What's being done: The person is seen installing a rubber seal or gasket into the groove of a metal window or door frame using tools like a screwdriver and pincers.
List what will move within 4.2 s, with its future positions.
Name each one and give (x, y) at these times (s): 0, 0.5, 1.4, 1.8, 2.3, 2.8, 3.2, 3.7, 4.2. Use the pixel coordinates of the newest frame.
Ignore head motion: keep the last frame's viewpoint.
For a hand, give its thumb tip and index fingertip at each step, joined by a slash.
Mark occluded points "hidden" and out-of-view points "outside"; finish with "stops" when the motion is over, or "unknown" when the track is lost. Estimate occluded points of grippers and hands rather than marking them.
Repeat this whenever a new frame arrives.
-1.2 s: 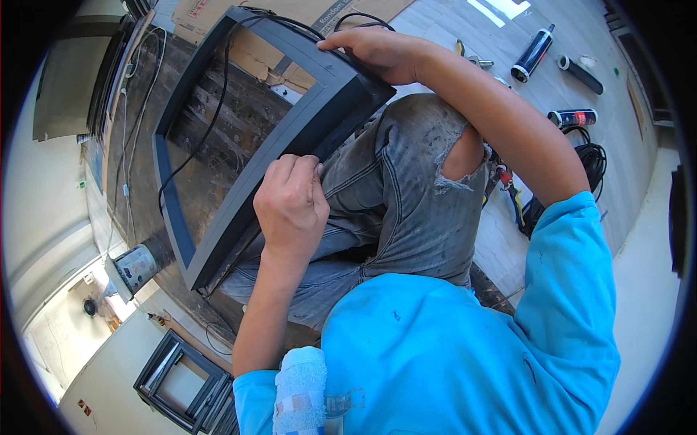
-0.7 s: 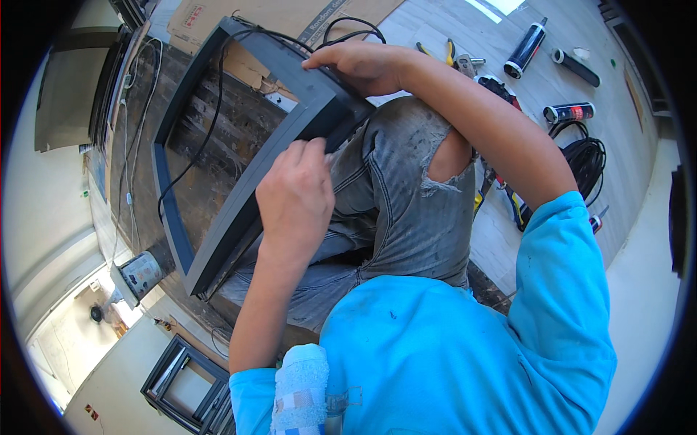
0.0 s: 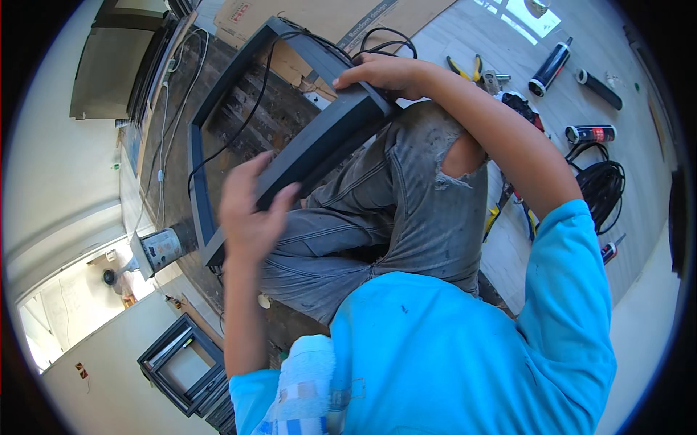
dark gray metal window frame: (294, 147) (285, 132) (294, 68) (361, 87) (362, 163) (377, 172) stops
black rubber seal strip: (253, 112) (254, 112) (243, 10) (256, 145) (260, 172) (280, 190) (278, 188) stops
yellow-handled metal snips: (500, 204) (500, 204) (500, 204) (518, 206) (478, 272) (438, 308) (440, 301) (444, 295) (449, 293)
left hand: (289, 187)/(267, 154) (226, 227)/(212, 227) (300, 72)/(268, 84) (409, 99)/(373, 101) (402, 256)/(385, 247) (415, 235)/(406, 223) (413, 231)/(410, 223) (417, 237)/(413, 231) (415, 239)/(412, 232)
right hand: (333, 86)/(348, 81) (507, 172)/(530, 149) (478, 195)/(525, 169) (507, 218)/(521, 195) (479, 316)/(482, 272) (447, 354)/(456, 320) (443, 349)/(455, 316) (440, 346)/(458, 306) (445, 342)/(463, 308)

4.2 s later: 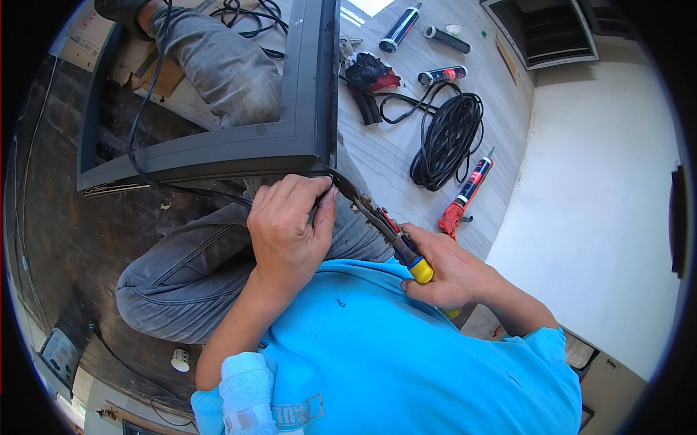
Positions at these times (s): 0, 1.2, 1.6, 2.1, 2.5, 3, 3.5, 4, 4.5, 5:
dark gray metal window frame: (267, 130) (282, 64) (271, 69) (275, 81) (296, 54) (286, 60) (282, 69) (240, 173) stops
black rubber seal strip: (150, 182) (171, 84) (175, 82) (188, 87) (221, 63) (204, 63) (190, 61) (177, 70) (161, 81) (149, 91)
yellow-handled metal snips: (390, 234) (392, 193) stops
blue and black screwdriver: (335, 96) (335, 96) (335, 96) (378, 150) (433, 196) (447, 202) (423, 213) (410, 223) (408, 224) (398, 228)
left hand: (329, 196)/(326, 186) (286, 196)/(288, 174) (299, 195)/(299, 180) (281, 184)/(288, 178) (285, 168)/(309, 146) (283, 175)/(304, 158) (289, 175)/(302, 157) (311, 171)/(310, 159) (307, 170)/(313, 154) (305, 167)/(310, 154)
right hand: (405, 289)/(399, 250) (357, 159)/(365, 143) (309, 118)/(332, 107) (376, 170)/(363, 160) (424, 241)/(406, 208) (433, 251)/(416, 207) (439, 251)/(411, 208) (446, 251)/(413, 208) (454, 249)/(420, 207) (449, 245)/(413, 209)

